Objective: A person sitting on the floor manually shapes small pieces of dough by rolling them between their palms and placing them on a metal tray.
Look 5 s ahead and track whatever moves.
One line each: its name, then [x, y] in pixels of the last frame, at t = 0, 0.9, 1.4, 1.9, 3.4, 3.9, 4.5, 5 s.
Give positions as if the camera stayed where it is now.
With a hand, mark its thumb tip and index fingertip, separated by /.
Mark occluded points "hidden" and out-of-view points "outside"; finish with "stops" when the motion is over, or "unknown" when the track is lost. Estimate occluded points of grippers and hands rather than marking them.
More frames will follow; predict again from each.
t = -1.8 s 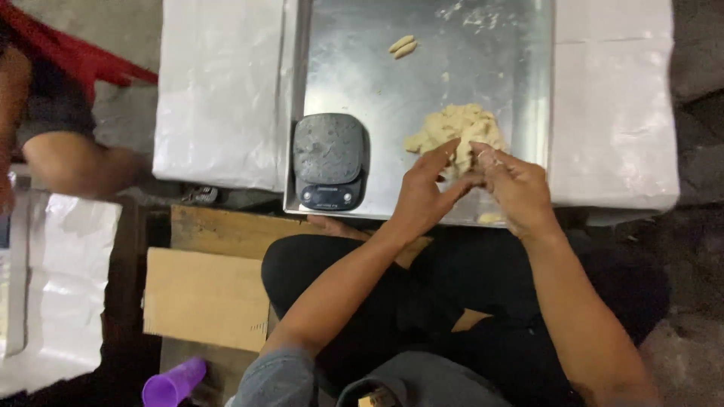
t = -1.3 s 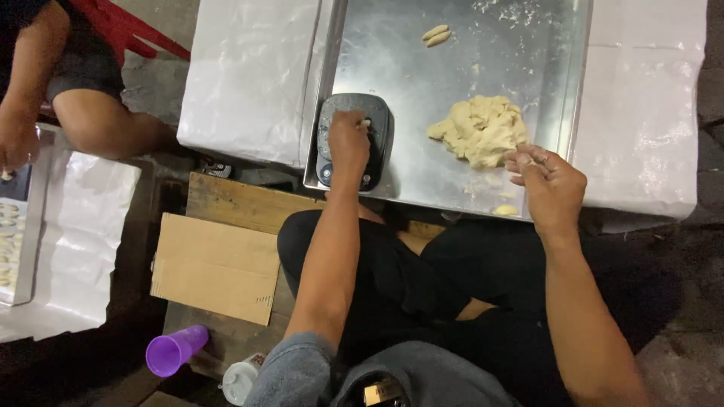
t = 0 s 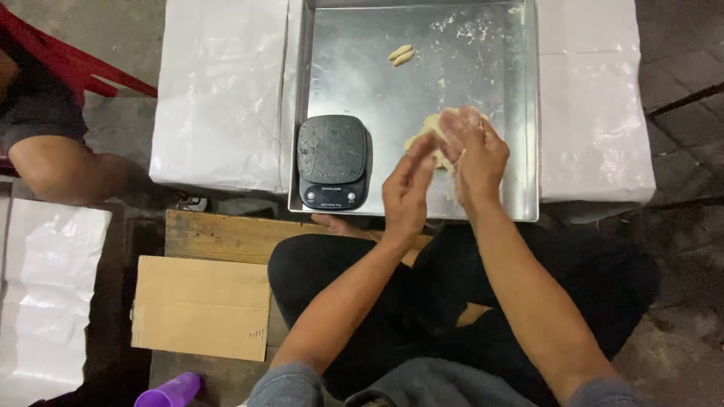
small dough piece: [441, 156] hidden hidden hidden [421, 87] [424, 65] [422, 65] [409, 73]
left hand: [433, 161]/[427, 136] [416, 164]/[430, 159] [416, 167]/[414, 153] [410, 139]/[433, 124] [424, 91]/[418, 84] [425, 72]/[421, 61] [427, 72]/[417, 57] [453, 175]/[450, 147]
right hand: [476, 118]/[469, 107] [442, 138]/[450, 90] [458, 147]/[460, 108] [455, 147]/[452, 114] [517, 137]/[515, 129] [532, 127]/[530, 118] [519, 134]/[518, 123] [485, 160]/[487, 138]

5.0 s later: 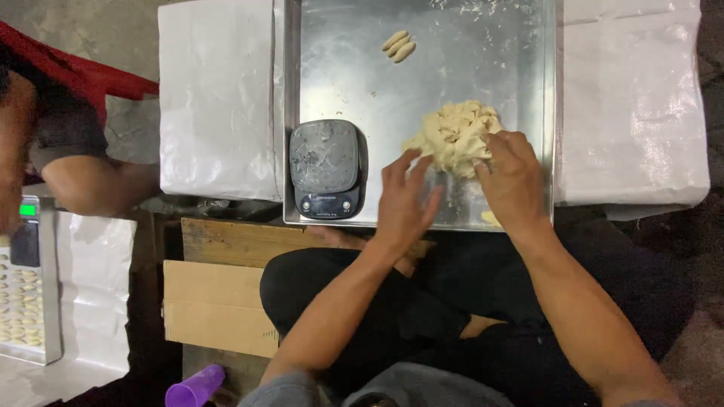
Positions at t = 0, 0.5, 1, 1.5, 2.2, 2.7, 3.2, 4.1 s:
small dough piece: hidden [478, 170] [441, 156] [313, 145] [421, 180] hidden hidden hidden
left hand: [438, 186]/[431, 156] [445, 178]/[460, 141] [436, 168]/[436, 151] [323, 146]/[308, 135] [417, 191]/[421, 174] [418, 188]/[426, 168] [364, 190]/[382, 184] [399, 190]/[414, 191]
right hand: [479, 165]/[480, 140] [475, 173]/[483, 158] [455, 166]/[451, 148] [495, 150]/[490, 140] [438, 182]/[441, 178] [395, 191]/[404, 159] [353, 197]/[344, 153] [366, 194]/[365, 146]

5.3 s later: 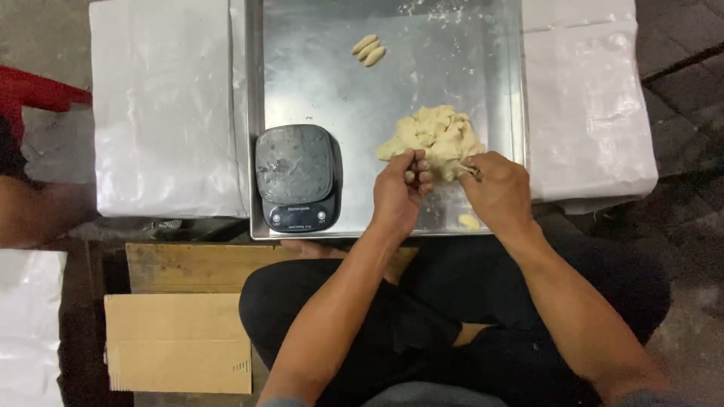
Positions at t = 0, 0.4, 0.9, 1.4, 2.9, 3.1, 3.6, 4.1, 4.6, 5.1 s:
small dough piece: hidden hidden hidden hidden hidden [424, 188] [441, 179] [399, 83] [403, 67] [400, 65]
left hand: [407, 153]/[423, 154] [411, 156]/[429, 158] [396, 161]/[422, 156] [382, 167]/[419, 156] [365, 147]/[432, 123] [352, 136]/[418, 115] [444, 188]/[442, 168] [399, 94]/[392, 86] [397, 73]/[394, 65] [396, 75]/[391, 63]
right hand: [463, 177]/[468, 167] [429, 176]/[424, 168] [409, 166]/[414, 119] [386, 198]/[398, 146] [440, 151]/[427, 109] [474, 119]/[440, 83] [499, 114]/[432, 88] [558, 117]/[512, 119] [582, 128]/[528, 133] [531, 150]/[521, 136]

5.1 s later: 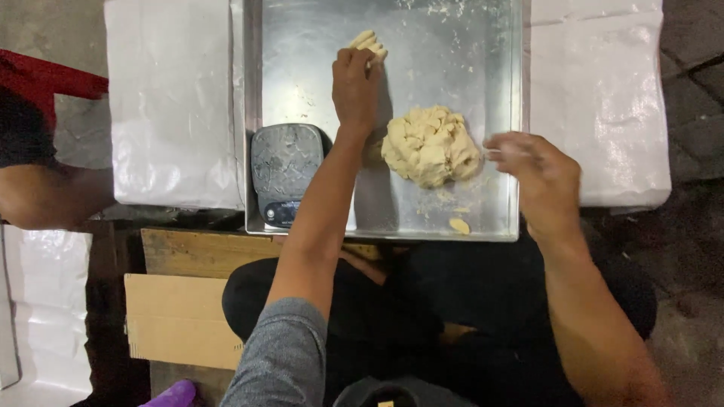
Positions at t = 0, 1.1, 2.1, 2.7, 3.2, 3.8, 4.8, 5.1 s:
small dough piece: [379, 57] [360, 59] stops
small dough piece: hidden [434, 170] [288, 158] [371, 181] [359, 195] hidden hidden hidden
left hand: [379, 66]/[372, 54] [415, 192]/[420, 148] [293, 156]/[289, 152] [371, 186]/[372, 167] [370, 179]/[381, 160] [329, 250]/[341, 176] [335, 185]/[355, 154] [336, 181]/[349, 142]
right hand: [506, 155]/[496, 139] [429, 177]/[444, 163] [442, 144]/[430, 149] [400, 182]/[397, 166] [362, 185]/[363, 155] [322, 220]/[321, 151] [372, 194]/[365, 131] [407, 141]/[409, 95]

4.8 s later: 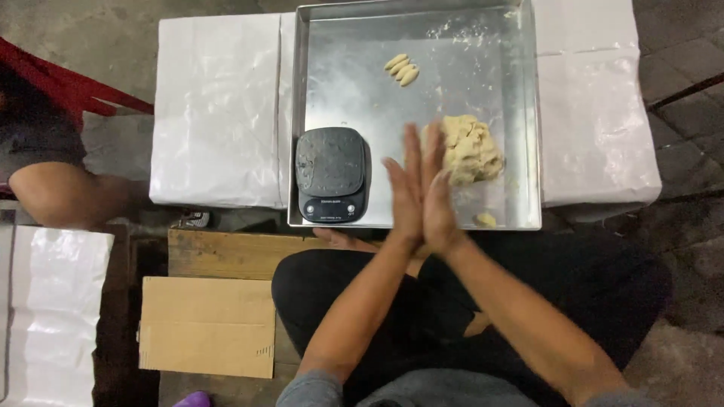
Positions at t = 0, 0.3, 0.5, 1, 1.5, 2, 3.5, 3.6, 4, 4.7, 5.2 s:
small dough piece: hidden hidden hidden [403, 167] [428, 102] [415, 71] stops
small dough piece: hidden hidden hidden hidden hidden hidden [474, 168] [474, 174] [435, 153] [347, 137] [433, 166]
left hand: [407, 162]/[415, 143] [410, 158]/[415, 130] [421, 154]/[426, 129] [354, 133]/[407, 107] [335, 133]/[367, 107] [357, 123]/[371, 106] [465, 183]/[457, 141] [459, 186]/[458, 142] [439, 161]/[429, 143] [353, 139]/[343, 138] [431, 166]/[423, 166]
right hand: [451, 161]/[439, 114] [466, 128]/[462, 95] [471, 123]/[460, 101] [404, 180]/[407, 154] [432, 109]/[434, 97] [425, 73]/[417, 53] [482, 175]/[482, 158] [479, 179]/[479, 163] [467, 160]/[459, 138] [456, 163]/[453, 150] [446, 173]/[448, 160]

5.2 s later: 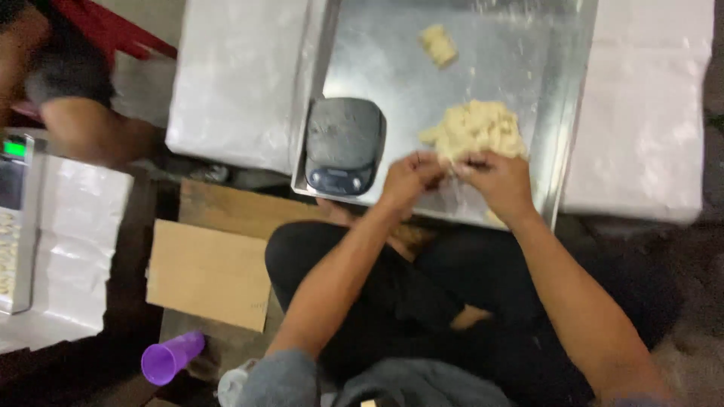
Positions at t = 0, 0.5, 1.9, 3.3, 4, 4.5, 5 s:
small dough piece: [448, 166] [433, 146] hidden hidden [415, 164] [452, 76] [454, 73]
left hand: [446, 165]/[438, 165] [435, 150]/[429, 145] [434, 154]/[449, 155] [397, 141]/[432, 125] [363, 138]/[411, 111] [381, 132]/[404, 115] [399, 130]/[412, 113]
right hand: [460, 175]/[464, 162] [505, 148]/[503, 139] [449, 146]/[455, 99] [450, 146]/[461, 107] [414, 179]/[417, 159] [463, 77]/[457, 70] [468, 81]/[471, 62]

